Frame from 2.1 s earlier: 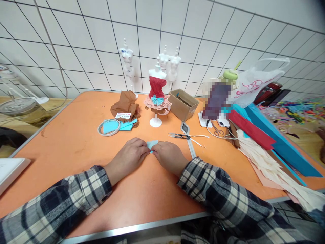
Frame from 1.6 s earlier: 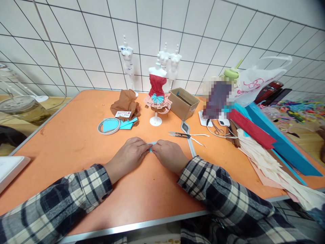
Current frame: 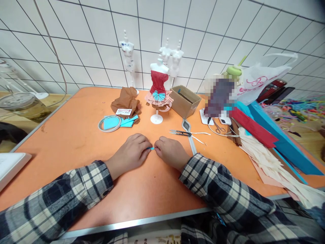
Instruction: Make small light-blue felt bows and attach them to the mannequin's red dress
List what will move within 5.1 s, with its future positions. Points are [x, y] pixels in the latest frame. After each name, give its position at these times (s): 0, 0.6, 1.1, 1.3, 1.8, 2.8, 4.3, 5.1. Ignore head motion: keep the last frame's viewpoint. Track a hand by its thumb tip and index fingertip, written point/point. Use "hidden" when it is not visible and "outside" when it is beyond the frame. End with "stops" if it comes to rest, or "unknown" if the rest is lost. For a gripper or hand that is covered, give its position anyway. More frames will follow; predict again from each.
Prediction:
light-blue felt bow: [152, 148] [152, 150] [151, 147] [152, 148] [152, 149] [151, 139] [154, 156] [153, 148]
left hand: [151, 150]/[153, 147] [149, 149]/[151, 150] [146, 147]/[148, 149] [146, 147]/[149, 150] [147, 149]/[149, 151] [148, 142]/[148, 146] [145, 151]/[152, 154] [149, 150]/[149, 152]
right hand: [156, 148]/[158, 149] [155, 149]/[158, 150] [172, 134]/[172, 132] [177, 132]/[175, 132] [176, 133]/[176, 134] [149, 150]/[151, 152] [155, 152]/[155, 152] [156, 152]/[156, 154]

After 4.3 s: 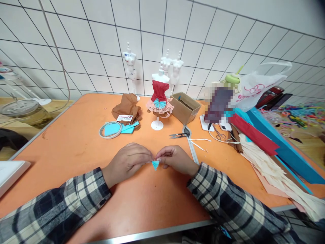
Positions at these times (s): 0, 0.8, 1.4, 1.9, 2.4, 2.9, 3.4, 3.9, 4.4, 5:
light-blue felt bow: [155, 164] [154, 155] [153, 146] [155, 156] [158, 169] [156, 152] [156, 170] [157, 169] [157, 164] [157, 157]
left hand: [146, 159]/[153, 162] [150, 157]/[150, 159] [147, 148]/[148, 149] [147, 156]/[151, 157] [152, 167]/[153, 167] [152, 155]/[151, 158] [150, 166]/[155, 169] [152, 168]/[154, 168] [152, 162]/[151, 165] [153, 158]/[153, 160]
right hand: [156, 160]/[156, 159] [157, 159]/[157, 161] [153, 153]/[150, 155] [154, 157]/[155, 158] [157, 162]/[158, 163] [157, 161]/[158, 165] [154, 165]/[155, 167] [157, 164]/[159, 166] [157, 163]/[159, 166] [156, 159]/[157, 158]

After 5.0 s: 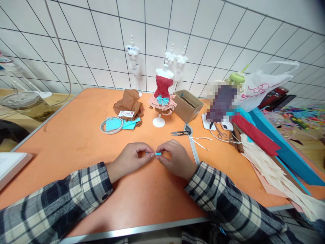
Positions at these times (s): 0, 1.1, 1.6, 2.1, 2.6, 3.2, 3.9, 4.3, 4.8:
light-blue felt bow: [158, 154] [155, 153] [156, 153] [157, 143] [154, 149] stops
black-handled thread snips: [180, 134] [180, 134] [180, 134] [180, 134] [180, 134] [180, 134] [176, 135] [160, 150] [160, 152]
left hand: [155, 154]/[154, 157] [154, 153]/[155, 156] [154, 151]/[153, 156] [154, 146]/[155, 141] [156, 152]/[157, 155] [157, 157]/[160, 160] [156, 152]/[155, 154] [154, 148]/[152, 151] [154, 150]/[154, 152]
right hand: [157, 156]/[158, 154] [158, 154]/[156, 155] [158, 155]/[155, 148] [162, 146]/[166, 140] [156, 156]/[155, 143] [156, 156]/[159, 156] [178, 135]/[173, 134] [161, 150]/[158, 152] [157, 154]/[158, 155]

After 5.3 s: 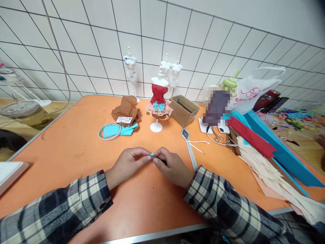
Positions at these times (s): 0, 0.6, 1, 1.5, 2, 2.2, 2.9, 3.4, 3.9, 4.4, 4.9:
black-handled thread snips: [160, 160] [161, 161] [161, 162] [169, 148] [171, 152] [176, 153] stops
left hand: [152, 157]/[152, 159] [153, 160]/[154, 162] [153, 161]/[154, 162] [153, 155]/[154, 156] [154, 159]/[156, 147] [156, 160]/[156, 150] [155, 155]/[155, 153] [152, 152]/[152, 150] [156, 157]/[154, 158] [157, 158]/[155, 160] [157, 158]/[154, 161]
right hand: [155, 160]/[157, 160] [154, 164]/[159, 162] [154, 164]/[159, 163] [163, 151]/[165, 148] [160, 154]/[157, 149] [155, 158]/[155, 157] [158, 154]/[158, 154] [156, 155]/[158, 155] [158, 156]/[158, 150] [157, 157]/[156, 154] [157, 155]/[159, 153]

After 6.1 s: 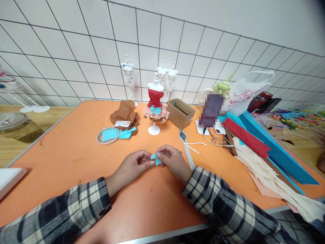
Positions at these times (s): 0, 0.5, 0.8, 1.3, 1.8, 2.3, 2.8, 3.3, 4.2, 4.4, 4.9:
light-blue felt bow: [155, 158] [153, 155] [154, 156] [152, 158] [152, 154] [160, 142] [154, 110] [156, 110] stops
left hand: [156, 162]/[153, 162] [154, 160]/[153, 163] [155, 161]/[155, 161] [155, 160]/[153, 162] [152, 157]/[152, 158] [147, 144]/[148, 138] [154, 125]/[156, 125] [154, 128]/[158, 129] stops
right hand: [155, 155]/[158, 154] [155, 158]/[158, 158] [156, 159]/[158, 159] [156, 160]/[156, 158] [153, 159]/[155, 155] [161, 142]/[163, 142] [156, 110]/[156, 109] [160, 109]/[160, 109] [164, 112]/[160, 111] [164, 113]/[159, 111] [161, 113]/[158, 107]

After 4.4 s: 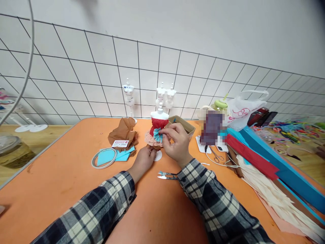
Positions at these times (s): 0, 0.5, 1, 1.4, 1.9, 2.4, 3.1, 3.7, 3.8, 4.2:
light-blue felt bow: [157, 136] [157, 136] [156, 127] stops
black-handled thread snips: [169, 176] [169, 176] [169, 176] [168, 175] [168, 176] [173, 167] [154, 190] [162, 194] stops
tiny light-blue felt scrap: [161, 173] [161, 173] [161, 173] [162, 172] [158, 177] [167, 168] hidden hidden hidden [153, 181]
left hand: [154, 150]/[158, 150] [154, 150]/[158, 149] [153, 144]/[155, 146] [155, 142]/[154, 144] [150, 150]/[148, 141] [107, 155]/[102, 153] [154, 193]/[151, 194] [145, 175]/[144, 172] [144, 174]/[144, 167] [152, 180]/[150, 163]
right hand: [165, 135]/[160, 133] [162, 135]/[159, 130] [166, 171]/[163, 167] [174, 174]/[172, 173] [173, 175]/[172, 175] [173, 169]/[171, 169] [157, 191]/[160, 190] [178, 172]/[173, 170] [178, 173]/[175, 173] [160, 181]/[157, 181]

